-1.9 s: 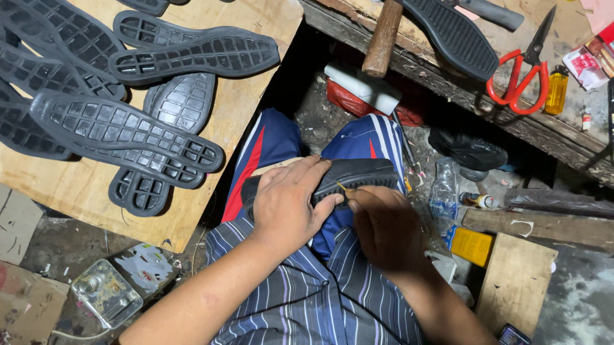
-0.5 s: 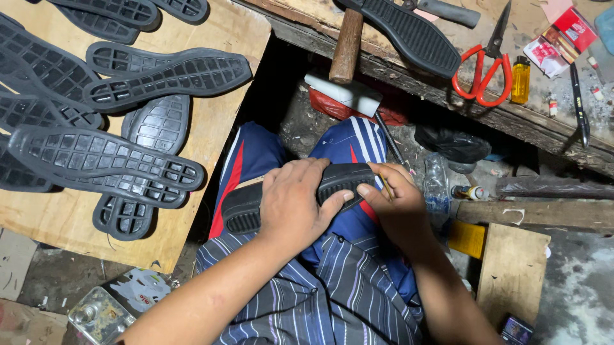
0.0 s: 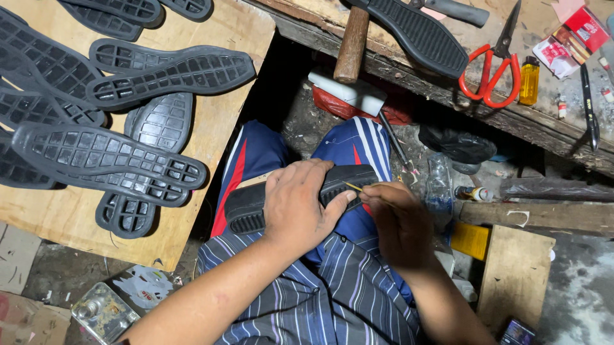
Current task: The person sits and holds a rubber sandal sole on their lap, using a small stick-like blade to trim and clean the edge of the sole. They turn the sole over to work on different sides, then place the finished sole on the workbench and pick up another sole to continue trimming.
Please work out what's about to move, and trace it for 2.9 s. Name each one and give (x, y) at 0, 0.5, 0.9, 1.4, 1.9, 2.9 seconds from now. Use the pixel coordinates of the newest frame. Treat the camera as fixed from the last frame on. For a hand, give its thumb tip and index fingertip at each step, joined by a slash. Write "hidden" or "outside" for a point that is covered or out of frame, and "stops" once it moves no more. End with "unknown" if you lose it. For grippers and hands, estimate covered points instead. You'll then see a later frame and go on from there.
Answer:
black ribbed rubber sole: (326, 198) (327, 199) (328, 195) (307, 199) (317, 204) (355, 240)
black shoe upper with brown stripes: (307, 182) (308, 182) (308, 180) (300, 177) (305, 181) (301, 157)
thin yellow stick tool: (355, 188) (364, 182) (378, 186) (381, 171) (401, 190) hidden
left hand: (351, 195)/(328, 164) (351, 195)/(328, 164) (344, 198)/(327, 156) (266, 223)/(243, 178) (282, 237)/(264, 185) (298, 198)/(293, 122)
right hand: (375, 200)/(371, 191) (381, 198)/(376, 191) (367, 189)/(371, 162) (365, 179)/(366, 155) (383, 196)/(390, 180) (478, 197)/(490, 162)

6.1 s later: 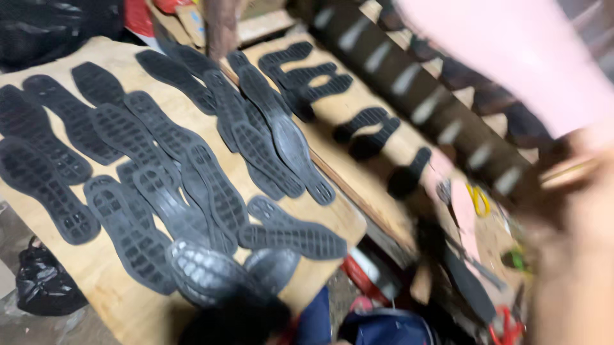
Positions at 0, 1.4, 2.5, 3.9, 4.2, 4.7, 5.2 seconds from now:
black ribbed rubber sole: hidden outside (288, 311) (282, 289) (284, 288) (289, 285) (318, 283)
black shoe upper with brown stripes: (235, 324) (309, 318) (264, 311) (276, 314) (269, 302) (272, 300) (298, 295)
thin yellow stick tool: (566, 172) outside (319, 340) (337, 341) outside outside hidden
left hand: outside (306, 297)/(305, 259) (298, 316)/(278, 275) (262, 251)/(258, 240) (317, 317)/(268, 272) (318, 311)/(268, 268) (338, 314)/(298, 268)
right hand: (564, 137)/(570, 136) outside outside/(316, 302) outside/(320, 305) outside/(320, 314) outside/(320, 318) outside

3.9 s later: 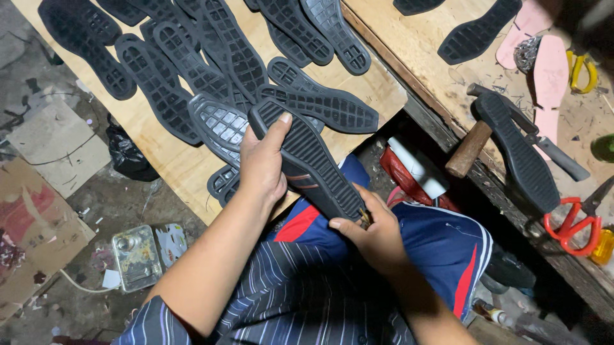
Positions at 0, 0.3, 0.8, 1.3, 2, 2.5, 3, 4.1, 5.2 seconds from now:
black ribbed rubber sole: (309, 161) (311, 161) (317, 159) (342, 150) (338, 147) (333, 160) (377, 185) (331, 140) (321, 166)
black shoe upper with brown stripes: (302, 184) (295, 172) (299, 171) (319, 160) (315, 154) (364, 167) (349, 186) (309, 155) (353, 176)
thin yellow stick tool: (365, 217) (364, 228) (368, 232) hidden hidden (383, 288) (403, 225) (390, 243) (428, 259)
left hand: (286, 118)/(283, 108) (340, 184)/(292, 139) (342, 182)/(293, 137) (359, 177)/(321, 133) (358, 166)/(360, 160) (365, 208)/(365, 156) (395, 241)/(357, 182) (363, 174)/(334, 149) (344, 207)/(346, 168)
right hand: (334, 224)/(351, 184) (333, 231)/(350, 193) (335, 233)/(350, 198) (375, 221)/(343, 216) (355, 243)/(397, 200) (341, 261)/(388, 237) (363, 226)/(399, 192) (352, 241)/(384, 195) (444, 255)/(429, 226)

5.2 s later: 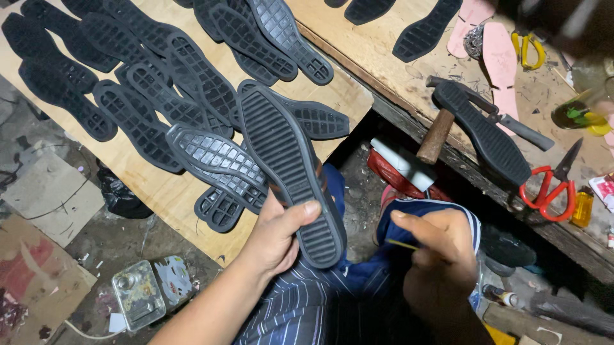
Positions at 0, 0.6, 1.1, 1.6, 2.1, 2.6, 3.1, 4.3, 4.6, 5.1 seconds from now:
black ribbed rubber sole: (291, 172) (304, 185) (301, 183) (298, 182) (305, 154) (301, 150) (298, 149) (293, 141) (299, 149) (313, 161)
black shoe upper with brown stripes: (321, 177) (335, 187) (287, 204) (285, 203) (285, 163) (281, 158) (278, 159) (277, 161) (283, 164) (294, 178)
thin yellow stick tool: (403, 244) (371, 238) (348, 229) (344, 226) (388, 213) (387, 220) (380, 224) (336, 226) (336, 231) (359, 226)
left hand: (316, 207)/(316, 171) (335, 233)/(327, 181) (333, 233)/(320, 184) (329, 230)/(321, 184) (329, 179)/(315, 157) (325, 167)/(317, 156) (324, 167)/(314, 154) (328, 173)/(294, 156) (333, 179)/(303, 166) (342, 199)/(305, 168)
right hand: (416, 238)/(400, 214) (372, 251)/(370, 228) (360, 256)/(356, 237) (354, 255)/(351, 238) (370, 215)/(367, 212) (368, 221)/(364, 217) (363, 226)/(359, 221) (329, 233)/(323, 217) (329, 228)/(318, 210) (347, 222)/(342, 208)

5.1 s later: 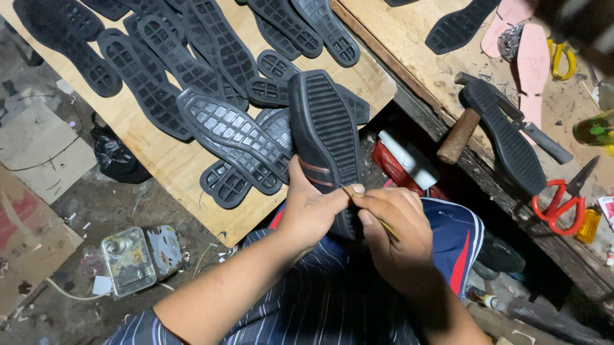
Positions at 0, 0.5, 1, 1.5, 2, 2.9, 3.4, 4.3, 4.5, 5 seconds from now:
black ribbed rubber sole: (332, 146) (343, 147) (351, 150) (326, 173) (327, 177) (330, 190) (328, 194) (327, 185) (325, 186) (284, 174)
black shoe upper with brown stripes: (310, 161) (320, 163) (326, 171) (306, 186) (306, 195) (307, 180) (304, 182) (301, 174) (300, 175) (278, 198)
thin yellow stick tool: (376, 218) (353, 201) (359, 205) (372, 192) (362, 207) (349, 226) (344, 228) (343, 212) (341, 213) (327, 206)
left hand: (358, 188)/(321, 152) (357, 196)/(320, 153) (358, 209)/(327, 162) (344, 215)/(338, 172) (343, 226)/(332, 172) (342, 187)/(330, 154) (340, 185)/(327, 156) (338, 176)/(324, 149) (336, 176)/(327, 157) (259, 119)/(260, 118)
right hand: (364, 213)/(361, 198) (353, 217)/(351, 206) (352, 208)/(350, 193) (380, 221)/(381, 205) (382, 208)/(383, 188) (331, 228)/(361, 185) (328, 231)/(359, 186) (313, 231)/(355, 175) (310, 230)/(352, 174) (302, 240)/(323, 192)

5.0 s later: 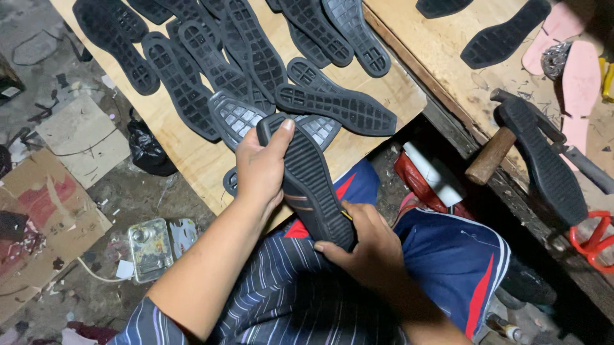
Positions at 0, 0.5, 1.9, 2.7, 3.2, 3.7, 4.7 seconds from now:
black ribbed rubber sole: (307, 180) (309, 180) (349, 217) (325, 225) (305, 223) (290, 223) (283, 216)
black shoe upper with brown stripes: (299, 204) (300, 206) (329, 206) (316, 188) (320, 196) (311, 205) (308, 203)
thin yellow stick tool: (347, 216) (340, 224) (362, 210) (353, 210) (335, 221) (331, 228) (326, 231)
left hand: (286, 124)/(288, 124) (290, 125)/(292, 124) (365, 222)/(362, 193) (335, 221)/(331, 191) (310, 215)/(309, 186) (282, 206)/(279, 180) (268, 197)/(269, 177)
right hand: (319, 247)/(345, 201) (317, 245)/(342, 211) (390, 233)/(388, 221) (369, 248)/(372, 230) (349, 262)/(346, 244) (342, 274)/(342, 249) (329, 267)/(332, 250)

